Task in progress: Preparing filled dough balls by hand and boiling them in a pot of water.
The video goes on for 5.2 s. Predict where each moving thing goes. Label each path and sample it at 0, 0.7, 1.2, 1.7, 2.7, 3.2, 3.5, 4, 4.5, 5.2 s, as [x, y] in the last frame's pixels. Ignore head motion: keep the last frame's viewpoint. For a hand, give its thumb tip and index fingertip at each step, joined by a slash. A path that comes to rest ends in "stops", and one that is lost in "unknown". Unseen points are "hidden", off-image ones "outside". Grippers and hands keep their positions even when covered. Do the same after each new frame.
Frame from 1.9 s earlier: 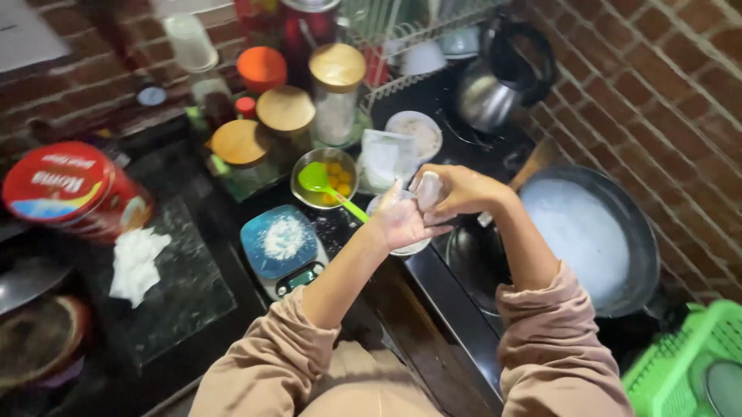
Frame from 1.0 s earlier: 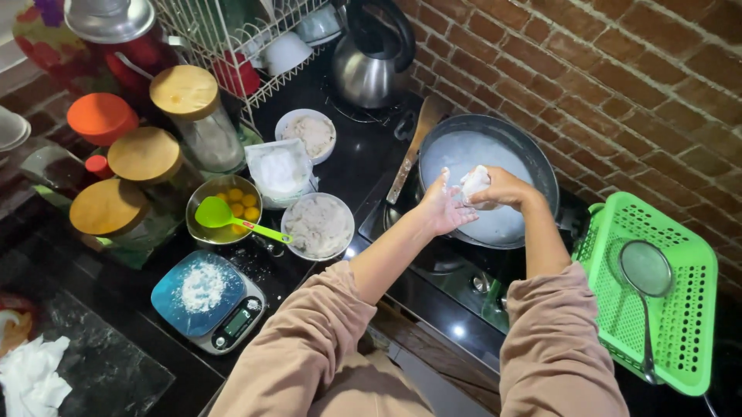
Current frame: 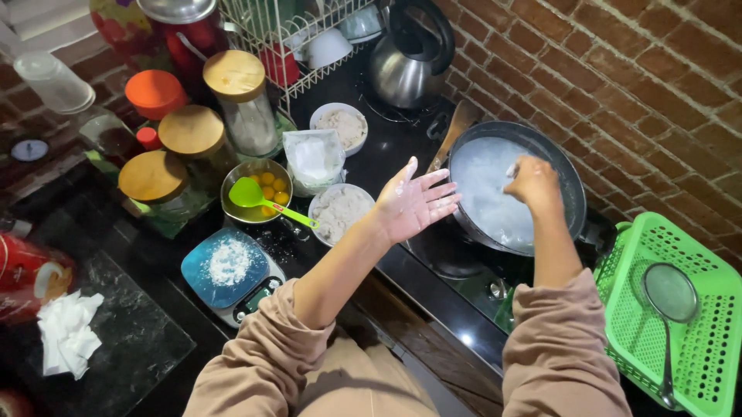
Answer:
lump of pale dough: hidden hidden hidden hidden hidden [331, 206] [341, 200] [265, 225] [227, 244] [234, 241]
left hand: [412, 156]/[446, 172] [264, 224]/[289, 218] [314, 238]/[328, 238] [313, 239]/[328, 239] [313, 239]/[327, 239] [313, 239]/[327, 239] [312, 242]/[325, 242] [214, 254]/[221, 244] [196, 279]/[200, 272] [278, 309]/[279, 298]
right hand: [503, 191]/[512, 178] [354, 213]/[350, 204] [325, 226]/[327, 200] [331, 231]/[321, 202] [328, 229]/[317, 210] [328, 216]/[323, 198] [333, 212]/[332, 197] [260, 239]/[254, 221] [223, 258]/[219, 240] [225, 246]/[222, 231]

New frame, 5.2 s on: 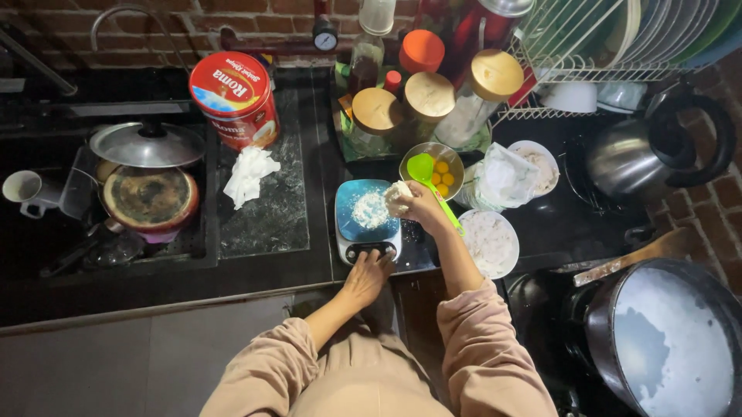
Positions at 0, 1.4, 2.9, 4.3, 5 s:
lump of pale dough: [399, 198] [394, 199] [380, 200] [374, 210] [375, 210]
left hand: [384, 273]/[391, 266] [327, 221]/[335, 208] [343, 215]/[351, 202] [351, 221]/[361, 208] [334, 213]/[339, 197]
right hand: [392, 197]/[395, 184] [388, 202]/[393, 188] [372, 210]/[376, 189] [385, 202]/[377, 187] [488, 237]/[490, 227]

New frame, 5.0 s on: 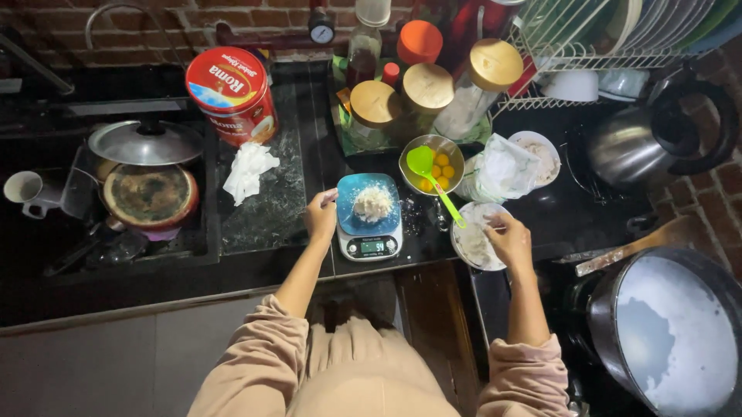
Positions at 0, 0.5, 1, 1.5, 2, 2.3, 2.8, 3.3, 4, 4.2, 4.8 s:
left hand: [331, 207]/[337, 191] [335, 209]/[342, 195] [352, 212]/[362, 202] [352, 213]/[361, 202] [354, 210]/[362, 199] [339, 206]/[347, 191] [343, 206]/[352, 191] [344, 207]/[354, 192] stops
right hand: [486, 228]/[488, 218] [484, 238]/[485, 228] [384, 211]/[385, 194] [384, 202]/[385, 193] [400, 187]/[403, 176] [480, 215]/[488, 209] [491, 232]/[488, 225] [491, 235]/[488, 226] [492, 243]/[492, 233] [491, 246]/[494, 238] [502, 251]/[496, 241]

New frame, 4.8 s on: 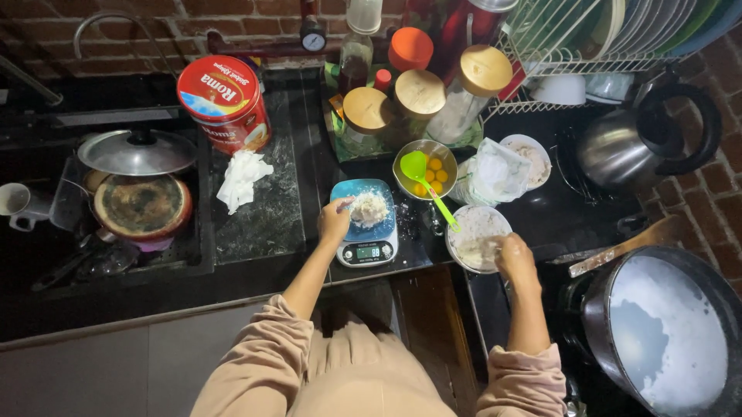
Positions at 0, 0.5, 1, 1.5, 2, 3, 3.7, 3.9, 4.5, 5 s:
left hand: [344, 211]/[354, 198] [341, 214]/[350, 200] [340, 214]/[348, 200] [342, 213]/[352, 199] [342, 214]/[353, 200] [335, 214]/[341, 200] [335, 212]/[341, 198] [336, 210]/[342, 196] [347, 194]/[350, 185] [356, 182]/[378, 181]
right hand: [497, 254]/[491, 244] [393, 211]/[387, 202] [394, 205]/[389, 190] [482, 231]/[484, 219] [458, 216]/[461, 202] [361, 217]/[355, 186] [353, 205]/[360, 186] [362, 208]/[358, 184] [359, 196]/[364, 184] [361, 193]/[361, 182]

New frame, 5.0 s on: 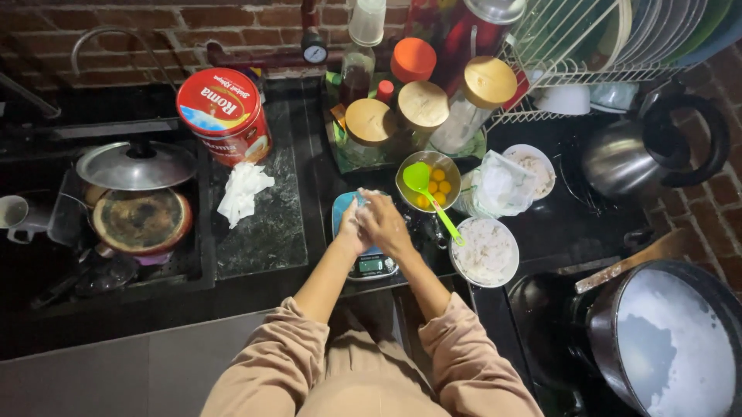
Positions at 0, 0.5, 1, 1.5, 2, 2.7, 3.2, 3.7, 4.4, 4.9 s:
lump of pale dough: [363, 217] [363, 218] [367, 220] [372, 221] hidden hidden hidden [370, 218] [398, 217] [396, 224]
left hand: [356, 194]/[379, 193] [358, 194]/[380, 194] [357, 198]/[380, 199] [353, 198]/[377, 200] [362, 198]/[378, 201] [365, 200]/[379, 198] [370, 196]/[383, 190] [366, 190]/[377, 181] [368, 181]/[368, 169] [366, 185]/[370, 177]
right hand: [363, 209]/[362, 197] [360, 213]/[356, 203] [358, 211]/[351, 202] [378, 195]/[372, 187] [368, 206]/[360, 204] [358, 213]/[355, 199] [371, 212]/[362, 206] [387, 198]/[378, 177] [431, 192]/[391, 186] [405, 194]/[386, 211]

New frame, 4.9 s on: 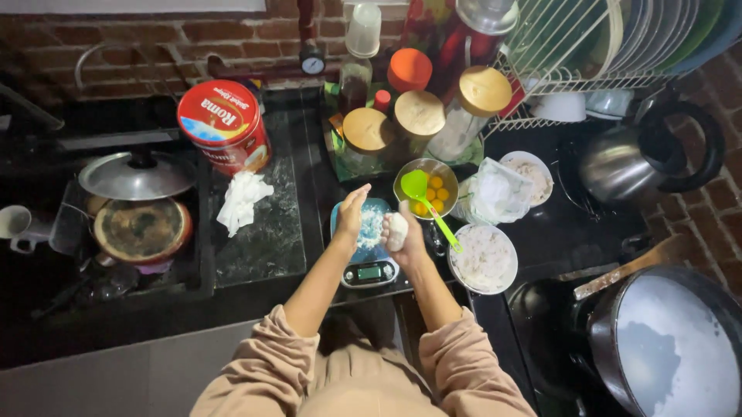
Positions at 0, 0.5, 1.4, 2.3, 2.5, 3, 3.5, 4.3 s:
lump of pale dough: [395, 231] [370, 225] [369, 229] [369, 230] [369, 230] [368, 228] [368, 227] [369, 221]
left hand: [365, 192]/[369, 184] [373, 195]/[377, 192] [365, 210]/[376, 207] [370, 211]/[381, 206] [366, 213]/[377, 213] [363, 209]/[374, 214] [364, 197]/[378, 197] [368, 198]/[381, 193]
right hand: [404, 200]/[386, 217] [387, 197]/[379, 191] [492, 196]/[489, 189] [373, 240]/[367, 217] [376, 236]/[365, 217] [374, 233]/[360, 215] [376, 231]/[365, 211] [381, 225]/[370, 198]

